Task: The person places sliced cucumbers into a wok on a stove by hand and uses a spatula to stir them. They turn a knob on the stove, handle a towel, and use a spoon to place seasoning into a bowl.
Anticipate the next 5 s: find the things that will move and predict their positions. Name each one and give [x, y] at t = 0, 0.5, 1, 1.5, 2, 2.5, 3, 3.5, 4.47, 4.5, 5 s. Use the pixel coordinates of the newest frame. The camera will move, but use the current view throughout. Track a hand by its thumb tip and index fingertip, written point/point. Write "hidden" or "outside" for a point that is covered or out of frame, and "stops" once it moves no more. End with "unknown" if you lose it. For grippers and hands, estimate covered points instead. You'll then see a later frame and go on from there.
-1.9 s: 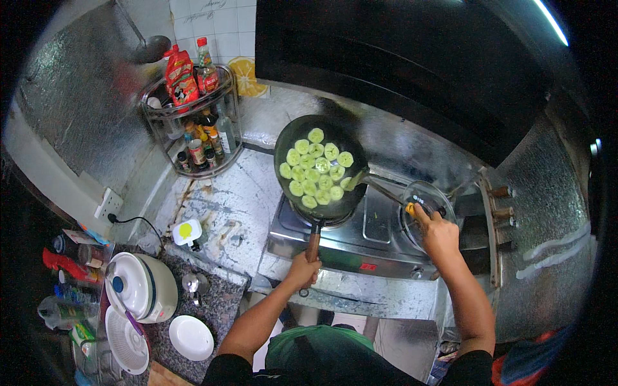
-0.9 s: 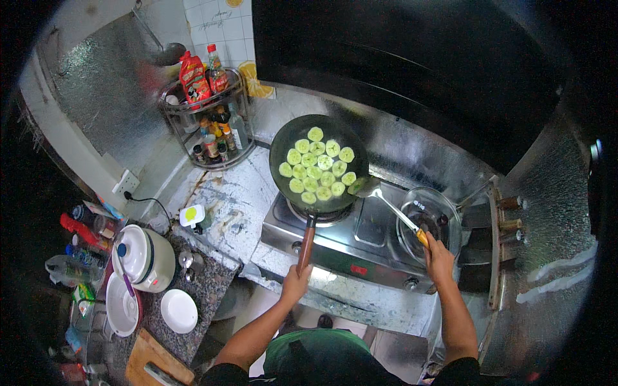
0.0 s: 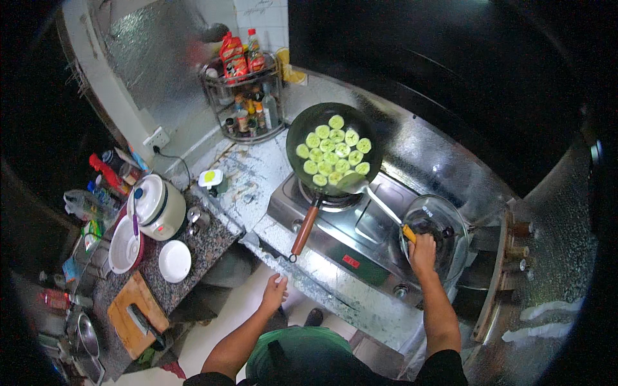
metal spatula with orange handle: [382, 206] [372, 208] [210, 264] [203, 246] [196, 244] stops
left hand: [286, 281]/[280, 277] [247, 343]/[240, 345] [222, 340]/[223, 339] outside [223, 382]/[220, 382] [225, 383]/[224, 383] outside outside outside outside [214, 370]/[216, 367]
right hand: [412, 245]/[418, 235] [392, 257]/[397, 249] [263, 278]/[264, 268] [240, 238]/[237, 232] [230, 239]/[225, 228] [288, 253]/[295, 256] [308, 238]/[314, 243] [306, 228]/[315, 234] [305, 228]/[317, 233] [306, 230]/[317, 235] [305, 229]/[306, 233]

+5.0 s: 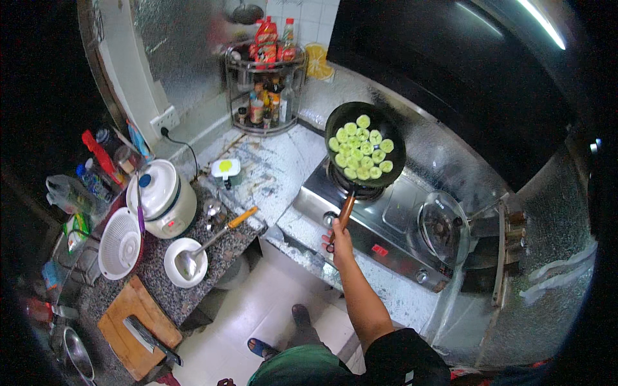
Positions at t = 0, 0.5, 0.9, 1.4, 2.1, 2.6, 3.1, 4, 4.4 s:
left hand: [229, 382]/[229, 378] [227, 372]/[233, 370] [231, 374]/[233, 371] [233, 377]/[232, 373] [228, 377]/[230, 373] [231, 375]/[229, 375] [226, 373]/[228, 372] [475, 378]/[483, 361] [507, 369]/[509, 357]
right hand: [337, 221]/[333, 226] [330, 227]/[332, 228] [341, 231]/[343, 231] [340, 226]/[342, 227] [342, 225]/[343, 226] [349, 219]/[346, 222] [379, 239]/[364, 243] outside/[492, 385] outside/[504, 383]

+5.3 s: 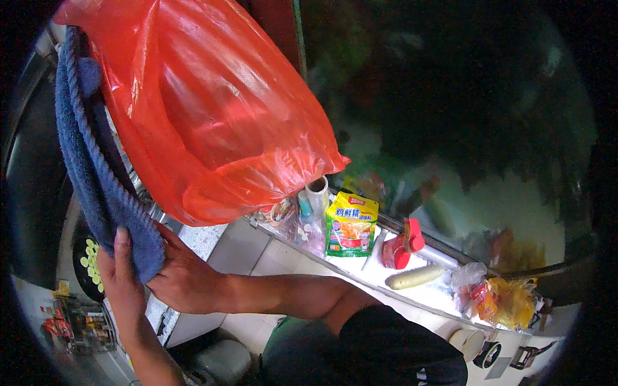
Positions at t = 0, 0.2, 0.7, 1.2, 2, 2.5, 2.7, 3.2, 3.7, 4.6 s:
blue towel: [97, 164] [99, 158] [135, 173] stops
left hand: [120, 236]/[126, 228] [119, 229]/[128, 227] [231, 321]/[231, 319] [299, 368]/[304, 368] [300, 370]/[302, 369] [292, 359]/[294, 358] [295, 363]/[295, 363] [294, 364]/[299, 364] stops
right hand: [151, 286]/[135, 273] [170, 298]/[154, 284] [276, 307]/[275, 303] [240, 303]/[236, 297] [147, 307]/[150, 301] [157, 299]/[160, 297] [157, 299]/[160, 297] [156, 299]/[159, 298] [156, 299]/[158, 298] [149, 303]/[153, 299]

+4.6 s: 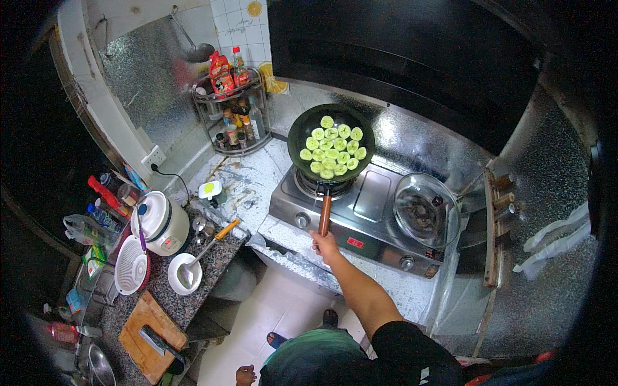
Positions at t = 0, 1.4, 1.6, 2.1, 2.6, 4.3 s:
left hand: [251, 366]/[251, 369] [252, 357]/[250, 359] [253, 355]/[251, 358] [254, 358]/[251, 360] [254, 358]/[251, 361] [255, 354]/[254, 357]
right hand: [311, 232]/[315, 236] [337, 319]/[344, 320] [341, 318]/[349, 319] [336, 316]/[342, 317] [339, 318]/[345, 318] [340, 319]/[346, 319]

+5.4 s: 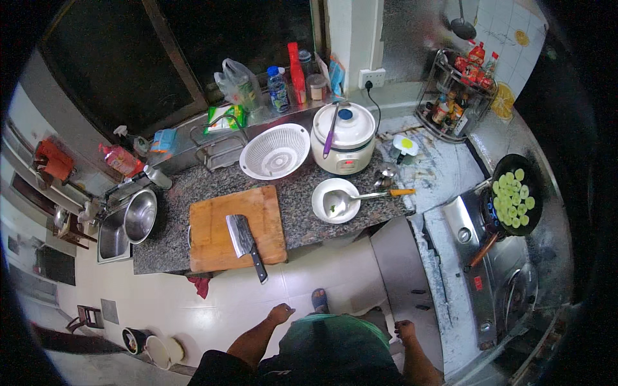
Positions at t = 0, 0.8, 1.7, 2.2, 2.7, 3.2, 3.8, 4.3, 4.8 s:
left hand: [295, 311]/[290, 313] [286, 310]/[281, 313] [283, 312]/[278, 315] [279, 316]/[273, 318] [288, 312]/[281, 314] [285, 314]/[279, 314] [329, 276]/[326, 274] [362, 174]/[358, 169] [358, 180]/[356, 177]
right hand: [395, 323]/[395, 327] [382, 311]/[383, 313] [377, 320]/[380, 323] [373, 323]/[374, 326] [380, 323]/[380, 328] [377, 324]/[379, 327] [378, 323]/[380, 326] [401, 318]/[399, 322] [404, 310]/[404, 311]

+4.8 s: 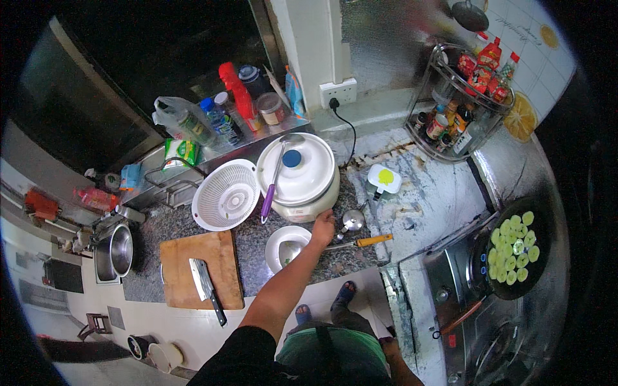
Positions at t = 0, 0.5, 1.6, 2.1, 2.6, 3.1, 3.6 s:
left hand: [331, 217]/[331, 211] [311, 275]/[310, 266] [258, 279]/[257, 274] [257, 276]/[255, 273] stops
right hand: [381, 342]/[382, 342] [362, 330]/[365, 330] [316, 248]/[319, 232] [315, 233]/[316, 228] stops

